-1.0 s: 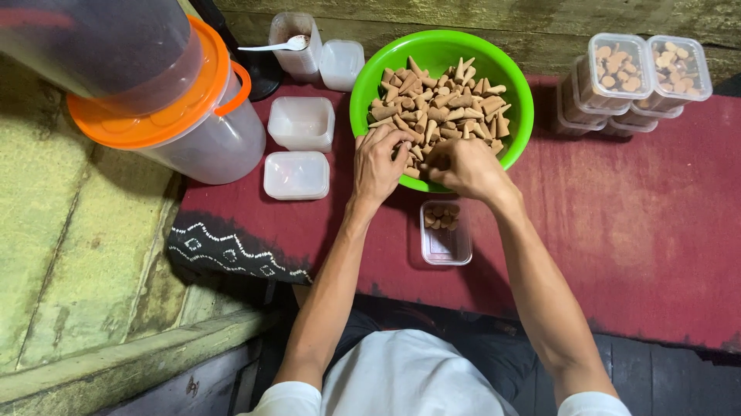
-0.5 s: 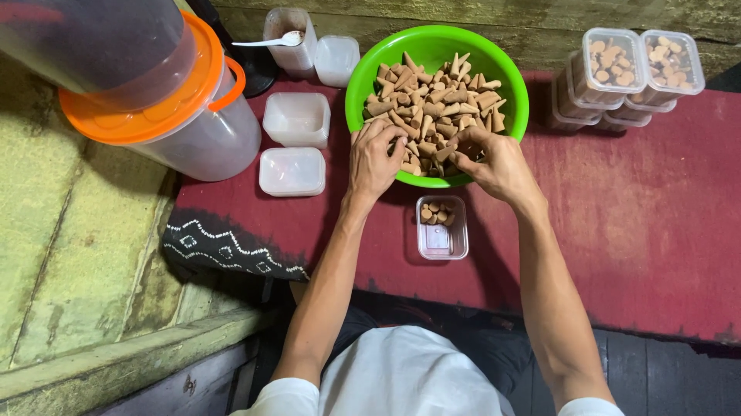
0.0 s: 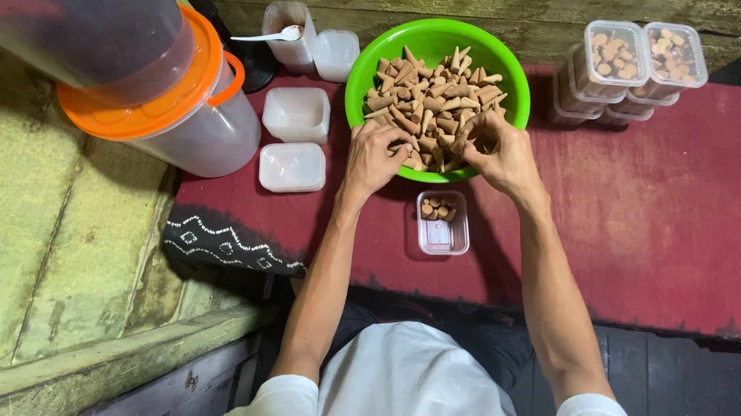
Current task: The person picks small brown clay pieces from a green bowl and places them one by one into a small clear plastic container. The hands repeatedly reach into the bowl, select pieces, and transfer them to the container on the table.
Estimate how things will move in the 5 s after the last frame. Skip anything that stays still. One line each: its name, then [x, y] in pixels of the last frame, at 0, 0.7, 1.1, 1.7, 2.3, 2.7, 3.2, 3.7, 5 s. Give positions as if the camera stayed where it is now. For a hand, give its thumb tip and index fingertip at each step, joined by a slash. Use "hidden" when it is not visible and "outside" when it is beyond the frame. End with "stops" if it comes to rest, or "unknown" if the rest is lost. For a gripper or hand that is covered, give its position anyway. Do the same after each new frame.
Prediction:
brown clay cone: [460, 143] [472, 161] [454, 208] [429, 227] [428, 223] [427, 222] [428, 221] hidden hidden
light tan clay cone: hidden hidden hidden hidden [411, 152] [409, 141] [429, 168] [412, 150] [442, 210]
left hand: [408, 148]/[411, 143] [399, 156]/[410, 143] [402, 154]/[408, 144] [402, 151]/[410, 144] [404, 149]/[411, 142] [408, 136]/[414, 128] [418, 167]/[421, 160] [403, 148]/[405, 142] [447, 214]/[445, 203]
right hand: [461, 143]/[461, 134] [468, 166]/[479, 158] [455, 214]/[461, 200] [430, 231]/[430, 220] [428, 226]/[431, 220] [426, 226]/[431, 221] [431, 224]/[435, 220] [448, 210]/[452, 206] [451, 220]/[451, 198]

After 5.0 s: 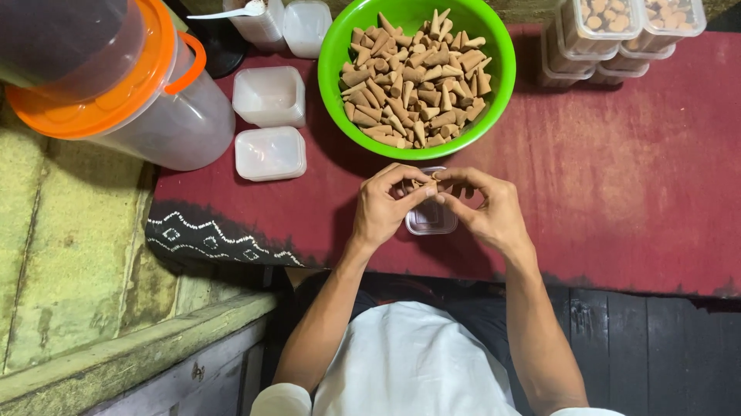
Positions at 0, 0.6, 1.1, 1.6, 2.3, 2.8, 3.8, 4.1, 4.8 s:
left hand: [433, 191]/[430, 181] [432, 200]/[433, 193] [424, 203]/[429, 199] [417, 194]/[420, 190] [412, 194]/[417, 191] [412, 195]/[416, 191] [393, 118]/[398, 109] [400, 124]/[398, 119] [403, 123]/[397, 103]
right hand: [437, 198]/[436, 175] [436, 206]/[436, 191] [432, 209]/[432, 197] [426, 211]/[435, 204] [429, 213]/[433, 205] [430, 210]/[433, 203] [444, 129]/[446, 126] [415, 136]/[420, 134] [495, 80]/[497, 90]

